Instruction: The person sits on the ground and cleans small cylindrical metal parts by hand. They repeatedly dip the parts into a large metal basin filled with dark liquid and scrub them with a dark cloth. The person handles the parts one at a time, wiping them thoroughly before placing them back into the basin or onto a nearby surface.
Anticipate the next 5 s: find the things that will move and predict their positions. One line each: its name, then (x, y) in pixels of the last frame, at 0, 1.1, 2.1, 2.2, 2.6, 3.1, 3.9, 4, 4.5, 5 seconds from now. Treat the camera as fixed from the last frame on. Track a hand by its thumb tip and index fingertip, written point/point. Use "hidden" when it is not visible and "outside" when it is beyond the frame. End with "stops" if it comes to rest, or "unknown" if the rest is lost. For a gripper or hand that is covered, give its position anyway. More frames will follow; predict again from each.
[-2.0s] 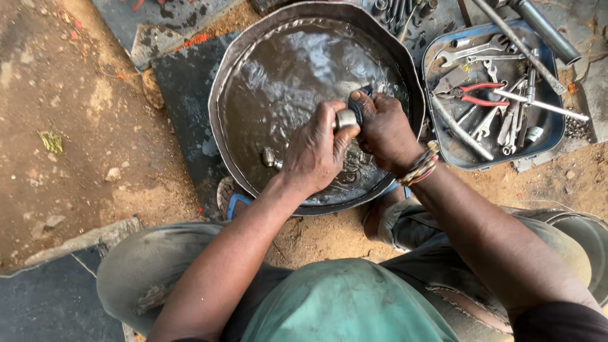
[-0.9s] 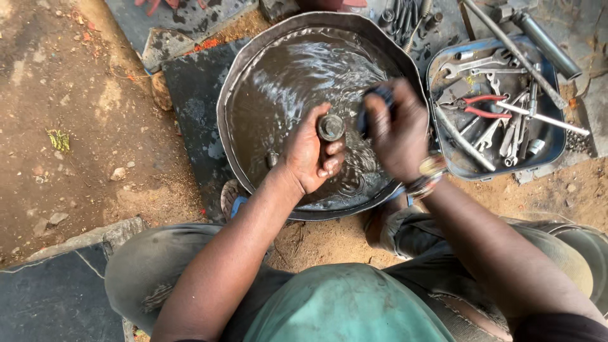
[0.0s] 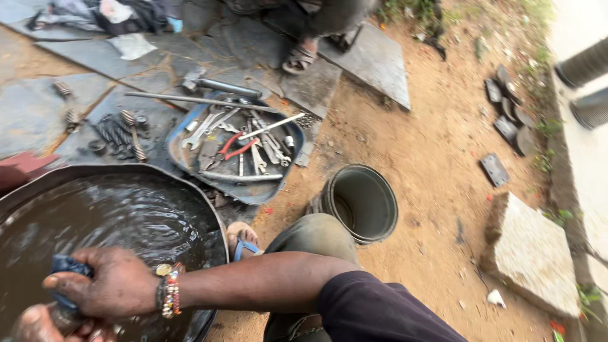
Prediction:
dark blue cloth: (68, 271) (149, 266) outside outside (54, 334) (137, 286) (134, 266) (133, 264) (131, 251) (131, 251)
cylindrical metal plunger: (65, 316) (45, 338) (98, 317) (98, 320) (83, 318) (75, 331) (58, 332) (49, 328) (90, 133) hidden
left hand: (43, 311)/(71, 301) (64, 333)/(65, 328) (72, 321)/(81, 309) (70, 323)/(80, 313) (42, 332)/(62, 336) outside/(63, 341) (45, 327)/(52, 334) (38, 331)/(48, 332) outside outside
right hand: (49, 286)/(69, 283) (158, 266)/(143, 262) outside outside outside/(15, 339) (139, 300)/(129, 284) (74, 340)/(49, 321) (70, 327)/(48, 310) (79, 142)/(76, 128) (96, 177)/(95, 172)

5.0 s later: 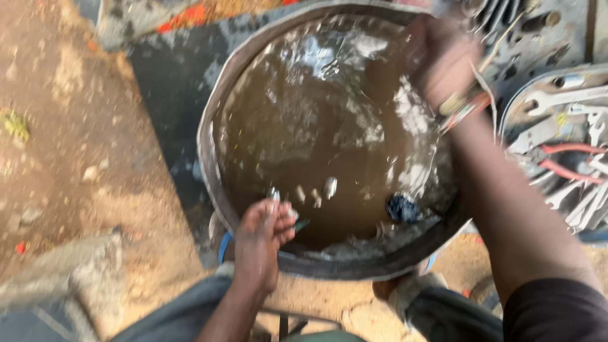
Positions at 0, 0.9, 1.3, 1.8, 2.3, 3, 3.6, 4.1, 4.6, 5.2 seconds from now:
dark blue cloth: (403, 207) (384, 213) (364, 157) (357, 192) outside outside outside outside outside outside
cylindrical metal plunger: (331, 187) (289, 248) (279, 260) (266, 273) (293, 303) outside outside outside outside outside
left hand: (272, 208)/(278, 204) (302, 208)/(306, 204) (286, 210)/(294, 215) (280, 211)/(288, 223) (353, 249)/(365, 243) (352, 281)/(360, 277) (348, 282)/(355, 287) (340, 266)/(354, 281) outside/(364, 334) (336, 316)/(355, 325)
right hand: (422, 52)/(426, 44) (381, 214)/(382, 190) (365, 168)/(371, 147) (357, 194)/(355, 170) outside/(359, 330) outside/(370, 337) outside (364, 336)/(380, 333) (389, 284)/(367, 279) outside

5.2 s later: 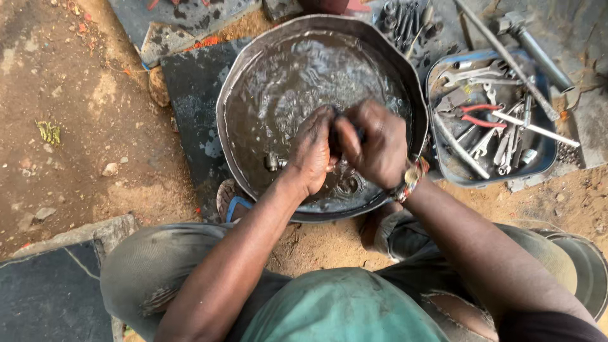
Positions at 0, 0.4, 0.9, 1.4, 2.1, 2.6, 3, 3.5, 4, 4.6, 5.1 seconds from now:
dark blue cloth: (340, 131) (366, 103) (352, 99) (344, 122) (365, 124) (367, 107) (361, 101) (344, 120) (340, 134) (364, 118) (335, 140)
cylindrical metal plunger: (333, 138) (330, 121) (333, 125) (324, 125) (357, 131) (341, 117) (306, 104) (331, 128) (335, 130) (339, 132) hidden
left hand: (327, 110)/(339, 119) (320, 99)/(330, 106) (326, 105)/(335, 113) (318, 104)/(331, 114) (362, 141)/(365, 123) (342, 131)/(343, 98) (317, 105)/(314, 98) (335, 117)/(332, 122) (332, 120)/(333, 125) (339, 116)/(337, 117) (316, 115)/(331, 127)
right hand: (340, 117)/(349, 116) (365, 106)/(360, 98) (349, 94)/(356, 102) (340, 126)/(351, 101) (362, 104)/(354, 117) (358, 103)/(366, 110) (351, 99)/(359, 87) (342, 117)/(344, 121) (344, 128)/(354, 134) (368, 103)/(360, 109) (330, 149)/(333, 120)

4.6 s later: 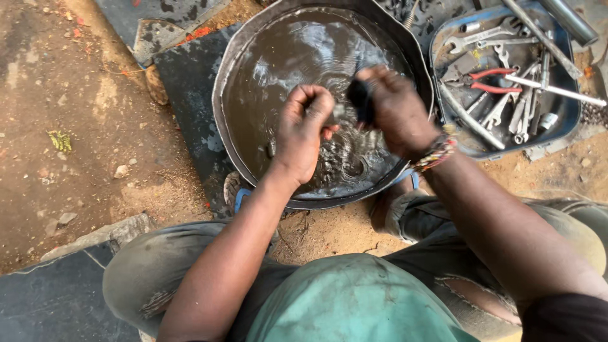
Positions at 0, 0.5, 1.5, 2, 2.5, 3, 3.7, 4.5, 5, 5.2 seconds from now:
dark blue cloth: (360, 97) (327, 124) (333, 116) (353, 97) (339, 124) (369, 110) (335, 112) (298, 94) (323, 97) (362, 110)
cylindrical metal plunger: (333, 114) hidden hidden (312, 108) (317, 111) (302, 114) (291, 123) (310, 117) (316, 123) (310, 125)
left hand: (330, 97)/(329, 98) (307, 97)/(325, 110) (307, 97)/(326, 104) (296, 82)/(308, 99) (298, 86)/(309, 96) (299, 101)/(301, 97) (294, 111)/(293, 111) (308, 109)/(312, 107) (310, 110)/(309, 107) (304, 110)/(307, 111)
right hand: (364, 80)/(356, 87) (321, 134)/(321, 102) (329, 111)/(333, 104) (341, 98)/(342, 90) (325, 121)/(327, 115) (358, 105)/(359, 103) (339, 110)/(339, 100) (283, 87)/(289, 94) (309, 83)/(310, 99) (351, 115)/(353, 112)

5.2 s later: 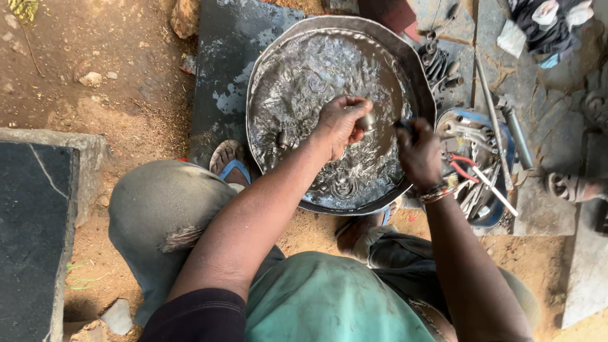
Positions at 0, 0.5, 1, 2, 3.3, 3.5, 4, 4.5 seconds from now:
dark blue cloth: (406, 129) (384, 154) (380, 147) (372, 134) stops
cylindrical metal plunger: (364, 120) (362, 116) (371, 118) (500, 60) (386, 118) (412, 104) (471, 72) (469, 72)
left hand: (368, 104)/(365, 106) (359, 92)/(363, 111) (359, 98)/(366, 112) (337, 111)/(333, 118) (334, 119)/(328, 123) (324, 122)/(320, 128) (315, 123)/(310, 131) (313, 127)/(308, 136)
right hand: (401, 129)/(401, 127) (381, 159)/(385, 149) (376, 135)/(388, 111) (499, 55)/(506, 59) (390, 113)/(390, 114) (475, 80)/(474, 75) (479, 79)/(478, 73) (472, 79)/(475, 78)

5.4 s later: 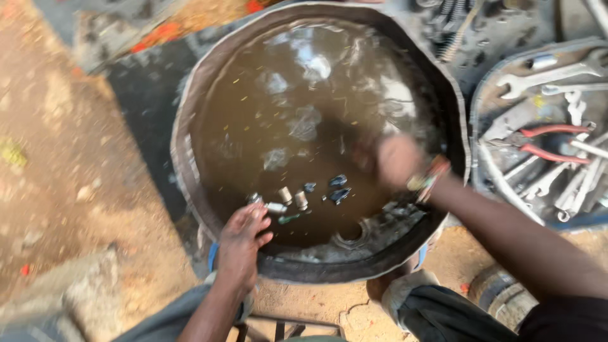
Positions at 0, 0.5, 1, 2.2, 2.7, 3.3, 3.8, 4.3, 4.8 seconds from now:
dark blue cloth: (337, 189) (337, 189) (337, 189) (337, 189) (337, 189) (330, 187) (338, 204) (369, 168) (370, 204)
cylindrical metal plunger: (256, 200) (256, 200) (256, 200) (256, 200) (256, 200) (256, 200) (256, 207) (267, 186) (317, 179)
left hand: (257, 212)/(260, 204) (258, 221)/(260, 212) (256, 235)/(257, 226) (266, 231)/(272, 225) (270, 234)/(274, 228) (260, 223)/(261, 214) (270, 215)/(261, 195) (278, 189)/(270, 179) (308, 168)/(317, 167)
right hand: (373, 151)/(367, 139) (297, 204)/(281, 182) (421, 34)/(428, 25) outside (438, 12)/(443, 12) (315, 220)/(309, 179) (342, 203)/(344, 188) (373, 179)/(362, 153) (362, 212)/(364, 189)

